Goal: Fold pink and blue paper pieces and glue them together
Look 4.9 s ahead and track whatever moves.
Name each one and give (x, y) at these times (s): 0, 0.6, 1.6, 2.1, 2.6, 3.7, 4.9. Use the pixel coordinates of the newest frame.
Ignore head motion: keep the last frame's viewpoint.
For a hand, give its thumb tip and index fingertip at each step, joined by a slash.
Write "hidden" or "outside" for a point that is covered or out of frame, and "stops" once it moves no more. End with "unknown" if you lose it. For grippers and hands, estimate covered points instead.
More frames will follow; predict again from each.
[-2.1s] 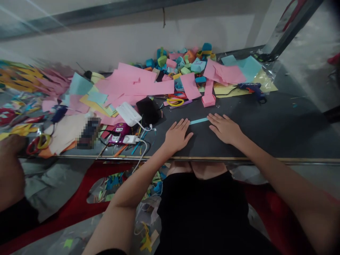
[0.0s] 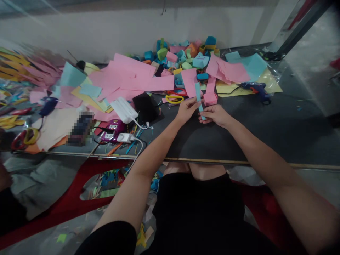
light blue paper strip: (200, 103) (202, 112) (202, 112) (201, 112) (201, 113) (201, 111) (202, 106)
left hand: (202, 102)/(204, 96) (195, 107)/(205, 104) (196, 99)/(201, 102) (202, 100)/(198, 109) (201, 101)/(199, 108) (202, 101)/(202, 106) (198, 105)/(204, 101)
right hand: (195, 114)/(199, 115) (201, 107)/(198, 111) (197, 115)/(200, 113) (196, 115)/(199, 114) (196, 118)/(199, 115) (196, 120)/(200, 115) (201, 108)/(202, 109)

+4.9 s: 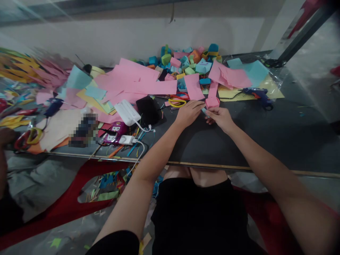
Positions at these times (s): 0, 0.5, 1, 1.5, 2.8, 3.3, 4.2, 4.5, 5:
light blue paper strip: (205, 110) (210, 108) (198, 104) (204, 107) (209, 112) (207, 108) stops
left hand: (200, 109)/(206, 106) (203, 112)/(204, 107) (197, 99)/(197, 101) (205, 107)/(206, 107) (209, 115)/(208, 109) (208, 109)/(208, 109) (205, 107)/(203, 110) (205, 106)/(203, 110) (205, 107)/(205, 107)
right hand: (203, 112)/(204, 113) (212, 100)/(210, 109) (206, 108)/(206, 106) (207, 106)/(204, 112) (209, 105)/(204, 107) (207, 108)/(202, 107) (206, 109)/(202, 111) stops

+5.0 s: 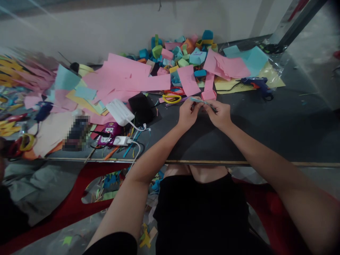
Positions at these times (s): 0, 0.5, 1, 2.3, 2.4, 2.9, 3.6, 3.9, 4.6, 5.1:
light blue paper strip: (201, 101) (202, 101) (200, 101) (201, 98) (202, 98) (205, 101) (204, 106) (206, 106) (206, 110) (201, 102)
left hand: (201, 101)/(201, 102) (202, 101)/(201, 102) (202, 102)/(200, 104) (202, 101)/(199, 93) (202, 102)/(201, 100) (202, 102)/(201, 104) (201, 101)/(202, 101) (202, 102)/(205, 104) (203, 106)/(203, 104) (201, 100)/(200, 102)

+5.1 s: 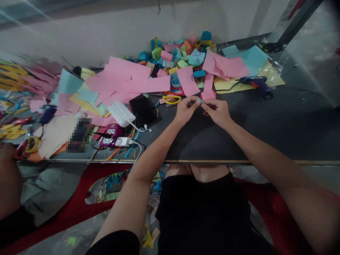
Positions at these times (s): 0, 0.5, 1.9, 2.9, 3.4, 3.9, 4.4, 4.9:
light blue paper strip: (200, 102) (202, 103) (202, 102) (204, 102) (205, 105) stops
right hand: (199, 104)/(198, 105) (204, 105)/(200, 104) (208, 105)/(200, 101) (207, 104)/(200, 103) (211, 103)/(203, 111) (202, 107)/(202, 109) (204, 103)/(204, 104) (202, 104)/(203, 106)

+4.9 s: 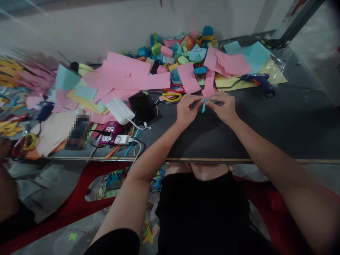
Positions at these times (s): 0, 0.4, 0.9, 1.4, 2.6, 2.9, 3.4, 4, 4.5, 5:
light blue paper strip: (205, 104) (202, 103) (202, 99) (202, 99) (204, 102) (204, 103) (204, 101) (201, 98) stops

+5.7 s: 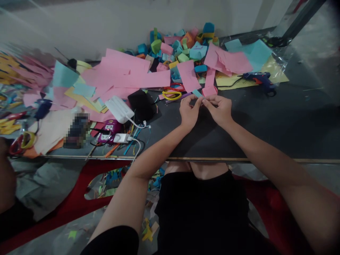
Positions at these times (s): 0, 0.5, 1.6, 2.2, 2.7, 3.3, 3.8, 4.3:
light blue paper strip: (200, 96) (200, 96) (207, 101) (203, 101) (204, 101) (210, 110) (207, 107) (207, 106)
left hand: (202, 95)/(198, 98) (203, 97)/(202, 98) (206, 103)/(205, 97) (203, 100)/(203, 99) (201, 102)/(202, 99) (203, 104)/(210, 92) (201, 101)/(209, 91) (202, 101)/(210, 88)

